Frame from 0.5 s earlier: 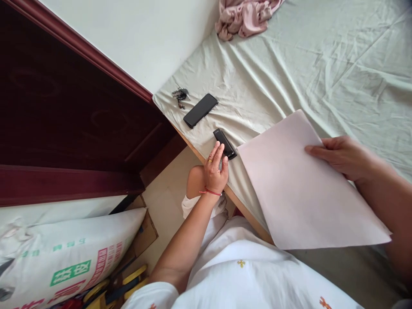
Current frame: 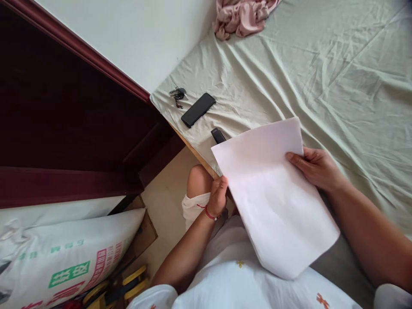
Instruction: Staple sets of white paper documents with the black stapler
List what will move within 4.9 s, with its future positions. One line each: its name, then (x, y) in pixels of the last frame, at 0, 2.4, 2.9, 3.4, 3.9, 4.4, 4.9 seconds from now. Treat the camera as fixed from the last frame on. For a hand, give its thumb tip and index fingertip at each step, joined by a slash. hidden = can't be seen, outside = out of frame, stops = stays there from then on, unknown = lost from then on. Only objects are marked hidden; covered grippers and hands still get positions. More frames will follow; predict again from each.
stack of white paper sheets: (276, 193) (271, 183) (271, 183) (270, 182) (270, 182) (248, 162) (232, 147)
left hand: (231, 177)/(239, 184) (219, 173)/(226, 173) (221, 171)/(229, 171) (229, 172)/(232, 178) (230, 174)/(232, 180) (215, 167)/(215, 163) (201, 154)/(204, 151)
right hand: (284, 157)/(280, 160) (286, 159)/(287, 160) (285, 161)/(287, 155) (285, 161)/(287, 157) (285, 160)/(287, 157) (285, 160)/(287, 146) (286, 161)/(290, 140)

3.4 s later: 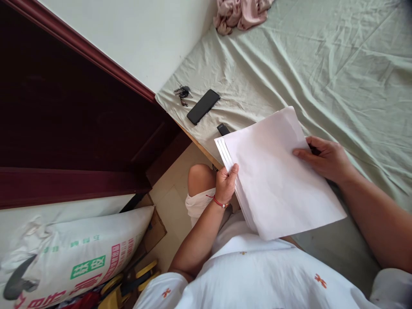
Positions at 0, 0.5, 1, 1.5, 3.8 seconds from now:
stack of white paper sheets: (278, 174) (278, 174) (255, 155) (239, 139) (291, 171)
left hand: (236, 165)/(239, 172) (237, 167)/(239, 174) (223, 160)/(223, 157) (209, 148)/(211, 145) (229, 171)/(234, 162)
right hand: (293, 152)/(294, 149) (292, 152)/(294, 149) (293, 151)/(294, 137) (294, 152)/(298, 131) (322, 165)/(300, 154)

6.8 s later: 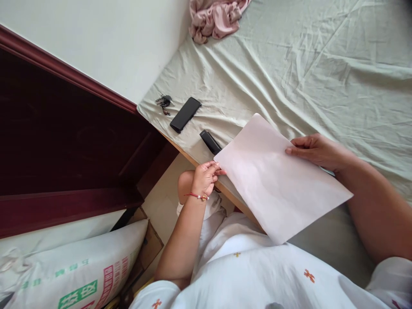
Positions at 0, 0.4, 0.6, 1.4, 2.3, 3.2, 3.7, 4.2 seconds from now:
stack of white paper sheets: (278, 178) (279, 178) (278, 178) (279, 179) (279, 174) (280, 174) (281, 173) (276, 148)
right hand: (283, 156)/(293, 158) (283, 157)/(292, 158) (283, 157)/(291, 159) (282, 149)/(294, 158) (284, 147)/(290, 156) (285, 146)/(292, 156) (285, 145)/(288, 155) (299, 133)/(298, 138)

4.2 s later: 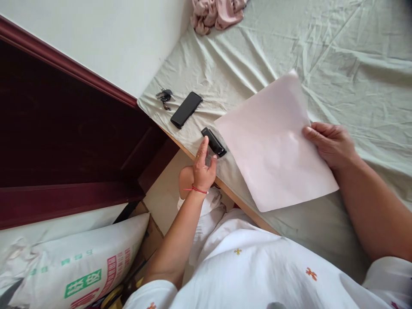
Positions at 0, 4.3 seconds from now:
stack of white paper sheets: (278, 146) (235, 144)
left hand: (215, 156)/(208, 139) (219, 166)/(214, 162)
right hand: (302, 131)/(301, 136) (294, 160)/(282, 156)

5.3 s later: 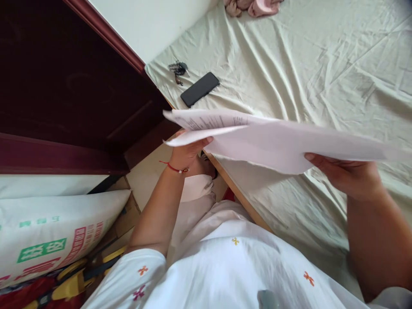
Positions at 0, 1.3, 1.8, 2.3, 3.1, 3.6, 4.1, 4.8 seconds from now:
stack of white paper sheets: (274, 142) (276, 142) (276, 145) (279, 120) (256, 133) (279, 168) (282, 177) (276, 173)
left hand: (213, 139)/(205, 132) (222, 157)/(218, 147) (225, 158)/(222, 157) (224, 148)/(222, 141) (219, 143)/(221, 143) (245, 156)/(234, 169) (216, 136)/(218, 138) (216, 138)/(218, 128)
right hand: (306, 159)/(308, 148) (293, 146)/(293, 136) (291, 146)/(289, 140) (293, 141)/(295, 135) (302, 130)/(300, 126) (279, 143)/(287, 148) (280, 143)/(284, 144) (280, 140)/(279, 143)

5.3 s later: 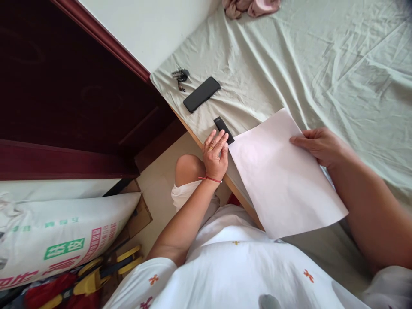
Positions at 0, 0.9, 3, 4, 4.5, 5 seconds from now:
stack of white paper sheets: (285, 175) (289, 177) hidden (268, 175) (268, 173) (263, 165)
left hand: (226, 144)/(229, 135) (225, 152)/(228, 135) (233, 153)/(228, 133) (229, 163)/(237, 166) (232, 165)/(239, 166) (220, 161)/(228, 162)

